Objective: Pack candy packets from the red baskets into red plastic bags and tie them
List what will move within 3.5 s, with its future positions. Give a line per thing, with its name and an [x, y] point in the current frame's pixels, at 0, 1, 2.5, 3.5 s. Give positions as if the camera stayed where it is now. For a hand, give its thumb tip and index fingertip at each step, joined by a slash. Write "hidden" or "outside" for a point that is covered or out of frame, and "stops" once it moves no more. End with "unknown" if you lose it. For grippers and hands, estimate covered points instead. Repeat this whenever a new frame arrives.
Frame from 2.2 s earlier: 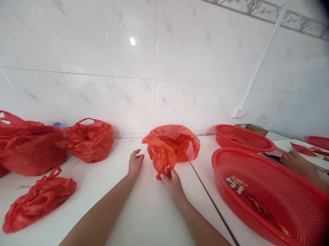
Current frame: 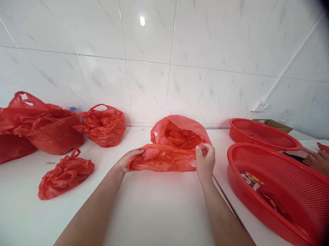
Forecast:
small red plastic bag: [163, 159] [154, 189] [164, 175] [168, 160]
left hand: [144, 151]/[149, 153] [165, 138]/[161, 118] [160, 162]/[165, 156] [163, 171]/[164, 177]
right hand: [198, 146]/[200, 146] [169, 187]/[159, 169] [174, 172]/[168, 168] [175, 161]/[172, 155]

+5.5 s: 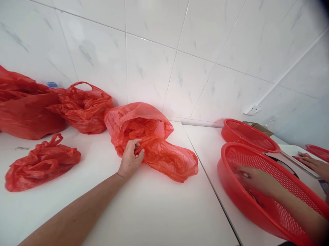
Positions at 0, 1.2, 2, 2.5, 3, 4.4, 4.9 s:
dark red and white candy packet: [244, 175] [166, 160] stops
bunch of red candy packets: [256, 199] hidden hidden hidden [178, 156] [158, 158] [158, 158]
right hand: [241, 174]/[238, 172] [233, 162]/[235, 162] unknown

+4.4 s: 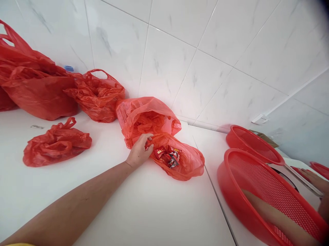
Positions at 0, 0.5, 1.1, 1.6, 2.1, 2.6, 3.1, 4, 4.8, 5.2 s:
small red plastic bag: [176, 159] [177, 158] [177, 157] [173, 158] [180, 154] [197, 145] [178, 159] [169, 155] [169, 165] [172, 169]
left hand: [151, 145]/[153, 136] [152, 145]/[153, 136] [152, 145]/[153, 136] [150, 144]/[152, 135] [166, 121]/[163, 115] [179, 89]/[173, 77] [165, 156]/[163, 134] [158, 139]/[161, 140] [161, 141]/[163, 148] [176, 156]/[174, 148]

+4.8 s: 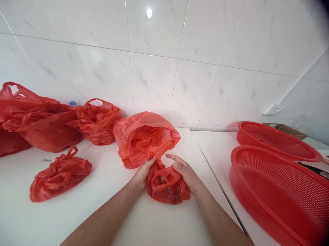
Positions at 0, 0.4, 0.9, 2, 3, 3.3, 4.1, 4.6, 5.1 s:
small red plastic bag: [167, 183] [171, 188] [171, 189] [171, 189] [177, 179] [174, 183] [75, 153] stops
left hand: [157, 157]/[160, 164] [173, 172]/[171, 162] [166, 160]/[168, 172] [168, 165]/[174, 163] [178, 188]/[177, 160] [172, 183]/[177, 170] [103, 150]/[96, 141] [151, 149]/[146, 138] [161, 166]/[164, 164]
right hand: [176, 161]/[168, 158] [172, 161]/[171, 165] [172, 164]/[166, 160] [174, 168]/[170, 162] [182, 162]/[179, 160] [180, 161]/[179, 159] [180, 163]/[177, 162] [181, 162]/[178, 161] [174, 162]/[178, 147]

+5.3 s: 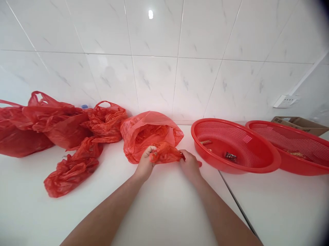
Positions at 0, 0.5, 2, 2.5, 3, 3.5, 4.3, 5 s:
small red plastic bag: [167, 154] [167, 160] [177, 187] [191, 197] [178, 182] [178, 179] [174, 179] [177, 181]
red perforated basket: [234, 146] [234, 146] [234, 146] [234, 146] [234, 146] [236, 147] [251, 155] [252, 164]
left hand: [158, 152]/[157, 152] [149, 148]/[149, 146] [174, 172]/[176, 166] [184, 193]/[187, 189] [173, 172]/[173, 171] [155, 157]/[156, 156] [147, 155]/[141, 150] [148, 159]/[149, 154]
right hand: [183, 159]/[178, 152] [188, 158]/[194, 164] unknown

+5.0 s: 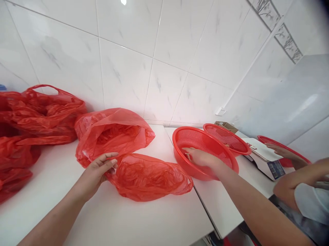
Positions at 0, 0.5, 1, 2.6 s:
dark and red candy packets: hidden hidden [194, 149] [143, 174]
left hand: [118, 160]/[118, 154] [113, 162]/[116, 153] [115, 166]/[120, 151] [114, 165]/[121, 152]

